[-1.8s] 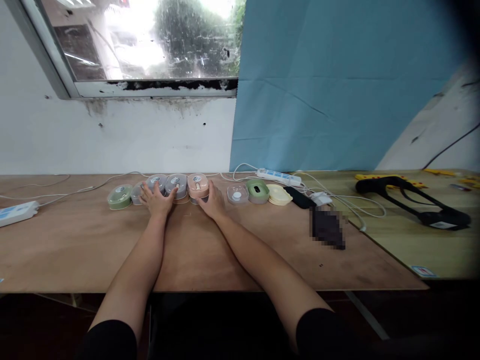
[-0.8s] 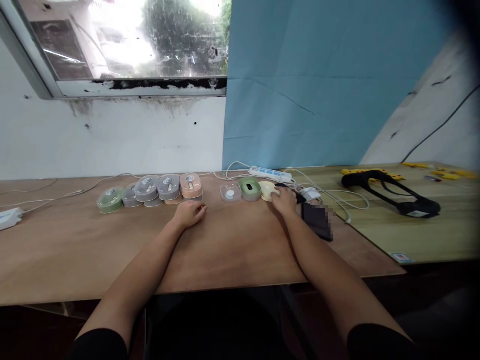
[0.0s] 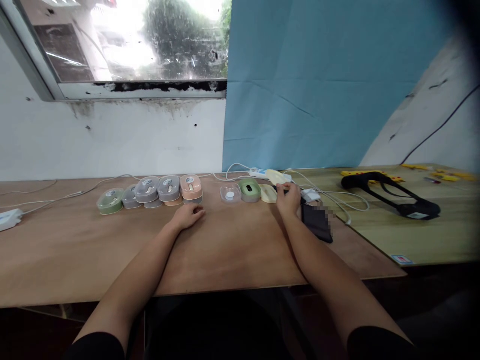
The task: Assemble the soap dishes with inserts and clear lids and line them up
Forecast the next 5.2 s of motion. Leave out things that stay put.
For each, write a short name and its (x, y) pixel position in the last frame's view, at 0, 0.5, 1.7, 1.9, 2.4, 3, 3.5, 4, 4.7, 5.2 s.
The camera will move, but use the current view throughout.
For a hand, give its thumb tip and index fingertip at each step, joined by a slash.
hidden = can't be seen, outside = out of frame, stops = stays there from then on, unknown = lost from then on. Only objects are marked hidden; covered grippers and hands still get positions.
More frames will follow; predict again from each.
cream soap dish tray: (277, 178) (222, 209) (217, 222) stops
green slotted soap dish body: (250, 188) (250, 188) (250, 188) (250, 188) (249, 188) (250, 180) (222, 203) (219, 201) (219, 210) (217, 217)
left hand: (204, 212)/(203, 211) (211, 215)/(208, 199) (206, 213)/(209, 212) (207, 213)/(208, 213) (207, 213)/(208, 214) (206, 209)/(208, 203) (204, 208)/(199, 189) (205, 205)/(201, 190) (208, 208)/(209, 200) (205, 210)/(206, 208)
right hand: (280, 185)/(282, 185) (238, 200)/(237, 204) (230, 210)/(230, 214) (240, 201)/(238, 203) (253, 197)/(252, 192) (248, 193)/(256, 191) (233, 204)/(231, 202) (227, 195)/(226, 197) (225, 202)/(229, 207) (222, 206)/(227, 214)

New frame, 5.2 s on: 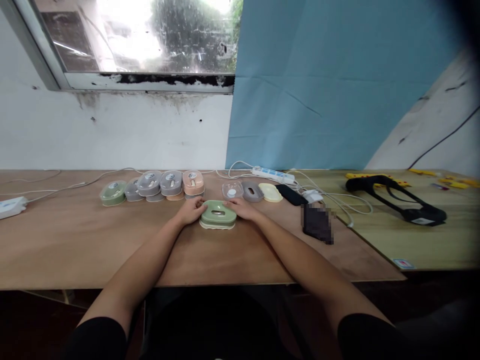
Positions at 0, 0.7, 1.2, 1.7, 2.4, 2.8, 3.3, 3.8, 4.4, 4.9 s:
clear lid with round sticker: (233, 190) (233, 190) (231, 191) (231, 191) (227, 185) (218, 197) (217, 202) (218, 205) stops
left hand: (206, 206)/(207, 204) (203, 210)/(206, 207) (202, 209)/(205, 201) (202, 209)/(206, 201) (207, 205)/(205, 199) (209, 203)/(206, 194) (206, 200)/(206, 191) (209, 202)/(209, 201) (207, 203)/(209, 202) (205, 200)/(206, 200)
right hand: (223, 202)/(228, 210) (234, 200)/(233, 191) (236, 202)/(234, 198) (236, 203)/(234, 199) (236, 194)/(239, 193) (233, 198)/(231, 200) (232, 199)/(234, 211) (231, 200)/(237, 212) (229, 203)/(237, 213) (228, 202)/(232, 209)

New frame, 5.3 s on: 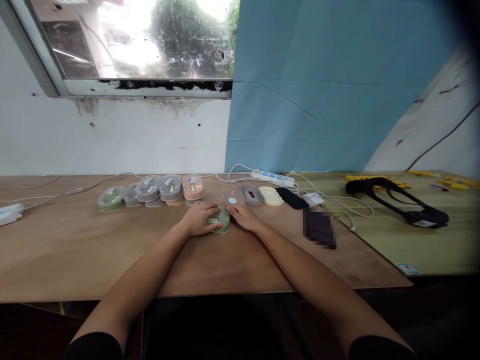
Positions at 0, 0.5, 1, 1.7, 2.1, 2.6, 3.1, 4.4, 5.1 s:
green slotted soap dish body: (215, 220) (206, 213) (198, 214) (197, 217) (191, 218) (190, 219) (173, 222) (119, 223) (119, 223)
clear lid with round sticker: (216, 215) (209, 208) (204, 210) (202, 211) (190, 211) (189, 212) (175, 216) (119, 217) (119, 217)
left hand: (221, 227)/(222, 211) (215, 220)/(210, 206) (211, 220)/(201, 205) (210, 220)/(199, 205) (185, 203)/(179, 197) (179, 204)/(178, 198) (175, 227)/(178, 214) (217, 216)/(214, 208) (216, 221)/(213, 214)
right hand: (227, 208)/(226, 214) (226, 208)/(224, 210) (227, 208)/(225, 211) (226, 209)/(226, 214) (250, 199)/(246, 200) (268, 185)/(267, 189) (254, 197)/(254, 195) (248, 200)/(248, 195) (268, 204)/(267, 197)

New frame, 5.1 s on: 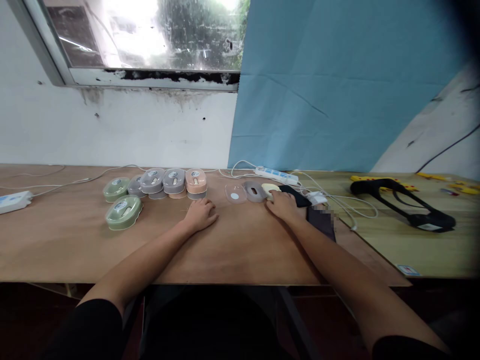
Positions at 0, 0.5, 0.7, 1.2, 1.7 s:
cream soap dish tray: (272, 189) (270, 175) (240, 189) (222, 205) (220, 213)
left hand: (218, 216)/(215, 209) (217, 211)/(214, 201) (215, 204)/(207, 187) (210, 202)/(209, 199) (208, 206)/(206, 212)
right hand: (270, 201)/(270, 194) (275, 182)/(275, 182) (259, 181)/(256, 184) (236, 189)/(235, 194) (251, 189)/(251, 188)

